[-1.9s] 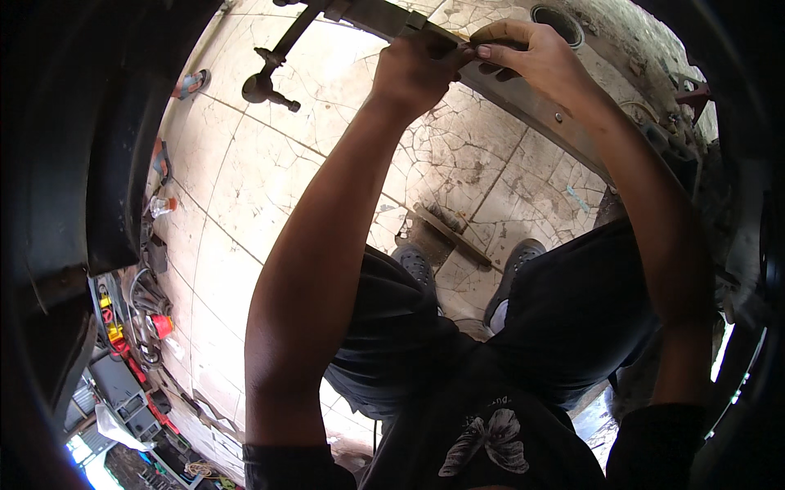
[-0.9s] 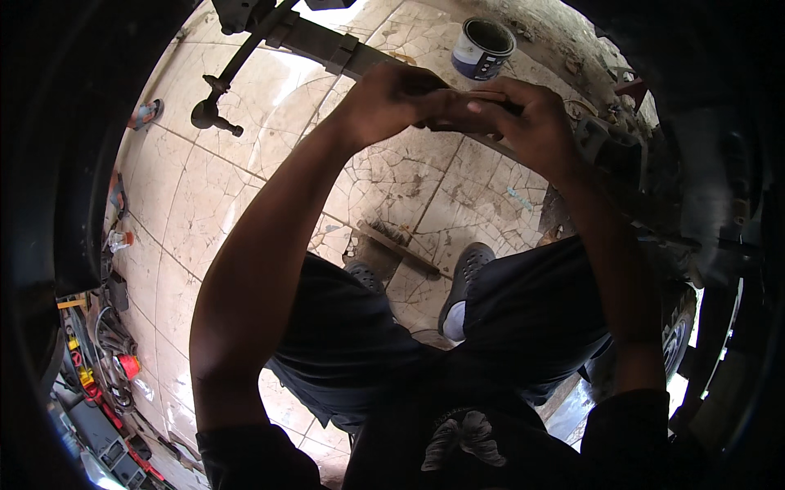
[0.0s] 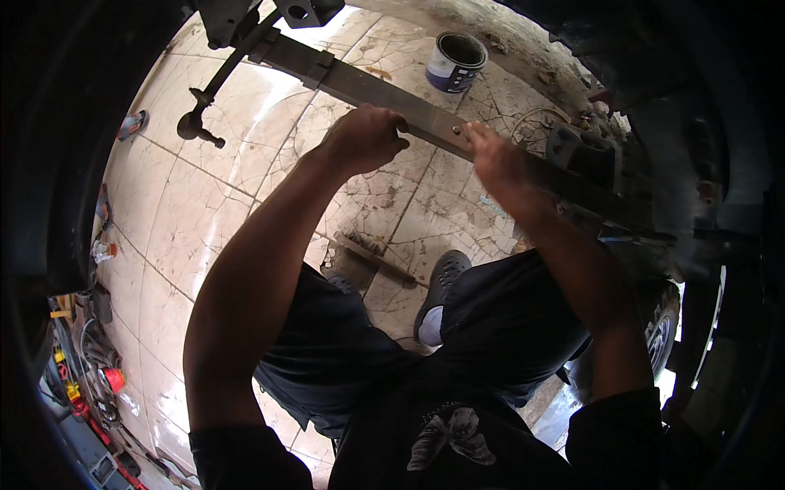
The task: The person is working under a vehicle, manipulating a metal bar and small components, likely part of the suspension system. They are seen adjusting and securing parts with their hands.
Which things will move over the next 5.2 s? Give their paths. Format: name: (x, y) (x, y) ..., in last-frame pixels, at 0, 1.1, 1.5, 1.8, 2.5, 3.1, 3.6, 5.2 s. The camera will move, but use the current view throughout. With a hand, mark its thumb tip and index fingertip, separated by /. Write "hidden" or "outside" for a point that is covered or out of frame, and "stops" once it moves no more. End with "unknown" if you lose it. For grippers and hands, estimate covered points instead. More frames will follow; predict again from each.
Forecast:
left hand: (403, 144)/(403, 135) (416, 150)/(416, 138) (394, 147)/(388, 140) (415, 150)/(414, 140) (422, 134)/(434, 126) (434, 124)/(441, 113) (412, 122)/(416, 118) (405, 114)/(414, 105)
right hand: (471, 143)/(472, 126) (437, 175)/(471, 119) (430, 178)/(463, 123) (438, 165)/(474, 112) (438, 172)/(469, 116) (426, 194)/(461, 137) unknown

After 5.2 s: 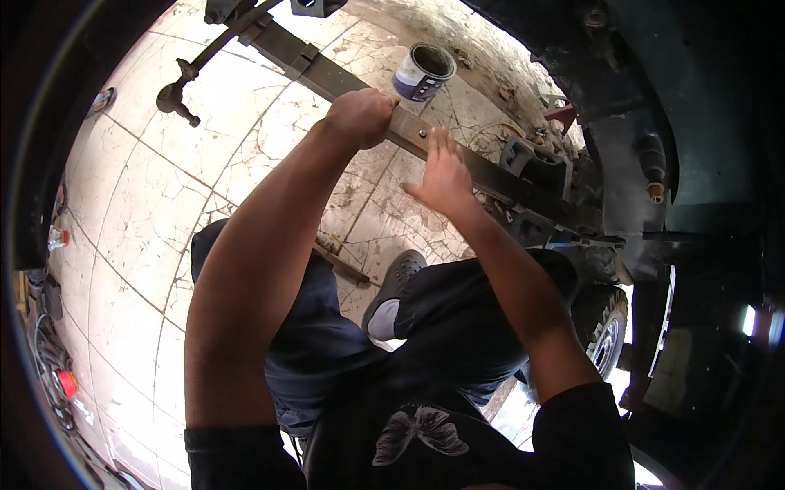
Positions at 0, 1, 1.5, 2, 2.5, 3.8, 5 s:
left hand: (384, 111)/(392, 103) (362, 121)/(387, 96) (387, 114)/(396, 107) (360, 118)/(386, 95) (367, 122)/(392, 99) (355, 120)/(366, 111) (366, 112)/(376, 104)
right hand: (405, 182)/(437, 129) (406, 169)/(441, 118) (403, 188)/(432, 132) (414, 178)/(435, 122) (417, 168)/(433, 112) (421, 170)/(425, 115) (438, 183)/(442, 125)

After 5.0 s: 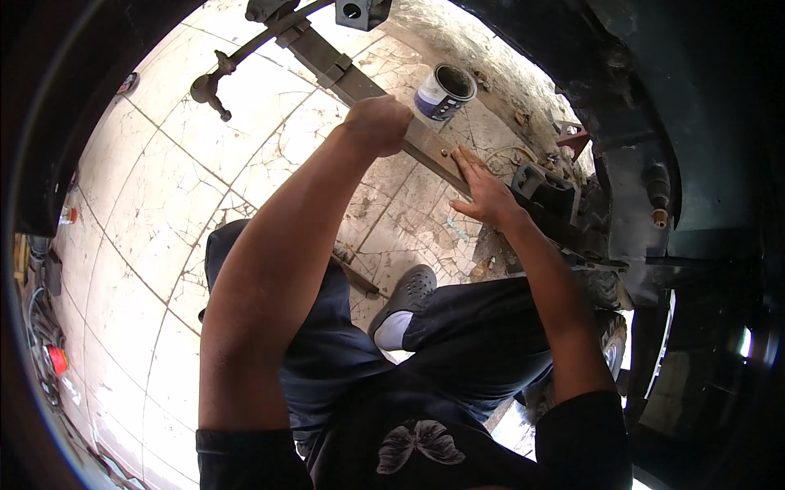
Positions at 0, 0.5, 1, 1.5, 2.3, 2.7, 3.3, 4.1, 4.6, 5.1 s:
small brown piece of sandpaper: hidden hidden hidden hidden hidden hidden (384, 91) (362, 83) hidden hidden
left hand: (391, 131)/(401, 124) (387, 134)/(400, 126) (398, 125)/(403, 116) (363, 109)/(380, 97) (332, 82)/(339, 74) (327, 104)/(332, 95) (304, 88)/(303, 80) (283, 92)/(272, 84) (290, 106)/(286, 94) (287, 122)/(289, 112)
right hand: (453, 205)/(461, 149) (429, 186)/(446, 130) (413, 182)/(433, 125) (382, 162)/(423, 118) (360, 169)/(402, 120) (348, 166)/(395, 113) (340, 148)/(379, 97) (314, 131)/(356, 79) (316, 127)/(359, 72) (331, 109)/(373, 64)

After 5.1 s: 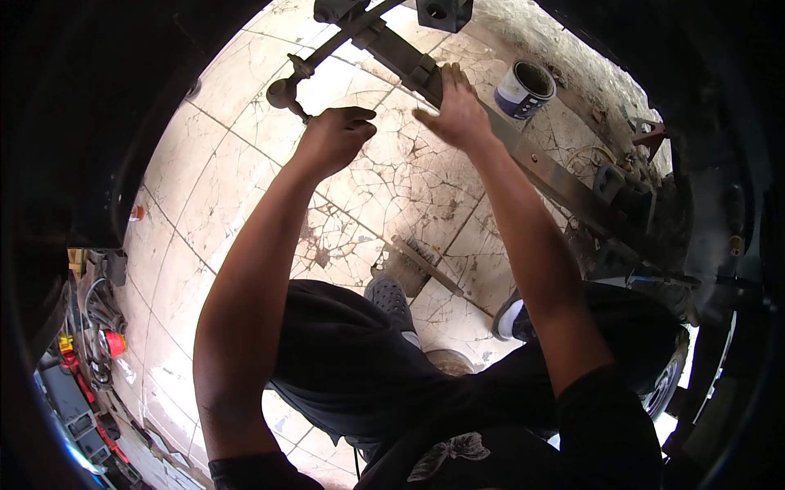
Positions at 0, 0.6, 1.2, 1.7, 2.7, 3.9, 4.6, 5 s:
small brown piece of sandpaper: hidden hidden hidden hidden (425, 64) (418, 67) (453, 101) (452, 125)
left hand: (371, 127)/(370, 115) (397, 130)/(397, 119) (411, 123)/(405, 113) (374, 111)/(364, 106) (390, 105)/(377, 84) (375, 102)/(364, 89) (374, 104)/(367, 94) (351, 124)/(341, 115)
right hand: (413, 111)/(451, 63) (445, 113)/(445, 72) (403, 79)/(416, 55) (379, 89)/(423, 45) (374, 113)/(421, 55) (368, 106)/(414, 57) (429, 146)/(447, 93) (413, 119)/(450, 67)

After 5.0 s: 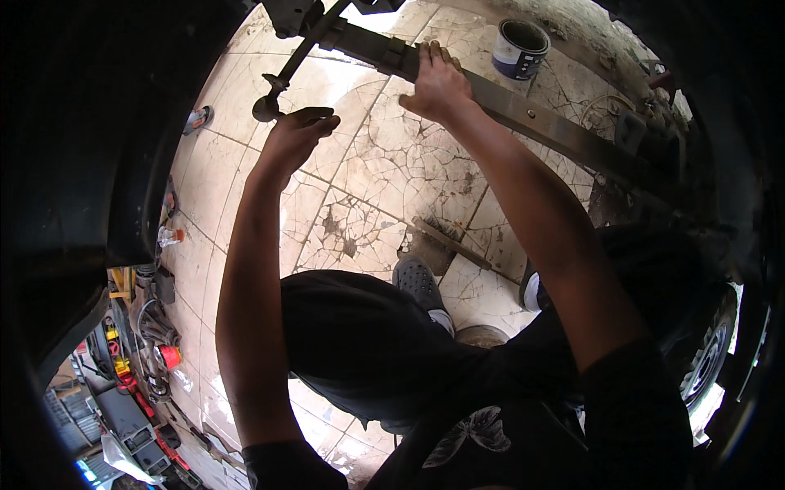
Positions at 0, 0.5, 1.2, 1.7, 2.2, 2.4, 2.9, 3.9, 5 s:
small brown piece of sandpaper: (445, 101) (454, 126) (454, 126) (455, 167) (572, 236) (579, 247) (533, 232) (525, 225) (551, 209)
left hand: (336, 122)/(330, 115) (353, 111)/(343, 103) (416, 141)/(402, 116) (450, 170)/(444, 153) (569, 209)/(576, 200) (580, 230)/(581, 209) (534, 206)/(526, 192) (516, 207)/(516, 200) (544, 199)/(538, 187)
right hand: (404, 104)/(427, 46) (467, 163)/(473, 133) (460, 148)/(460, 133) (457, 172)/(463, 163) (584, 250)/(591, 220) (580, 258)/(587, 224) (541, 249)/(538, 198) (531, 229)/(532, 206) (565, 222)/(566, 202)

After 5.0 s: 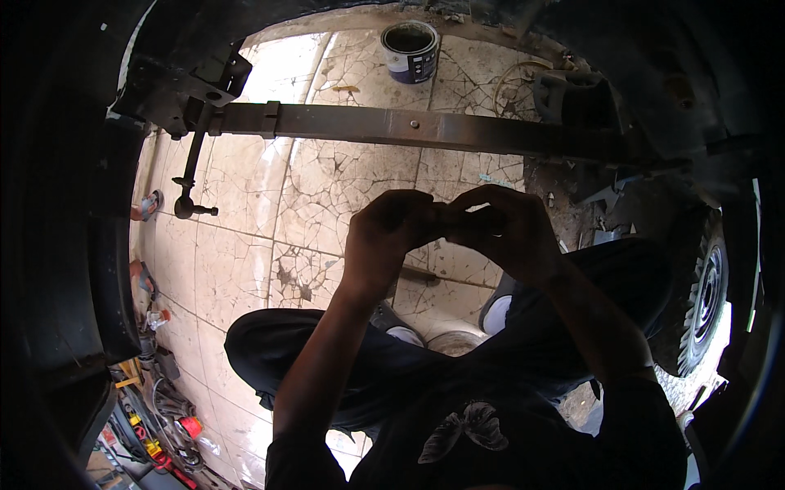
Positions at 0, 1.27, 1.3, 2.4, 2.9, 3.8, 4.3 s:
small brown piece of sandpaper: (442, 220) (438, 240) (439, 240) (443, 247) (445, 251) (457, 249) (443, 263)
left hand: (429, 214)/(427, 201) (432, 243)/(437, 230) (432, 243)/(437, 231) (428, 245)/(437, 237) (432, 251)/(442, 239) (445, 252)/(451, 241) (442, 259)/(438, 249)
right hand: (455, 232)/(453, 210) (456, 244)/(449, 232) (455, 244)/(448, 233) (456, 240)/(455, 235) (462, 254)/(460, 242) (463, 248)/(472, 237) (455, 272)/(461, 257)

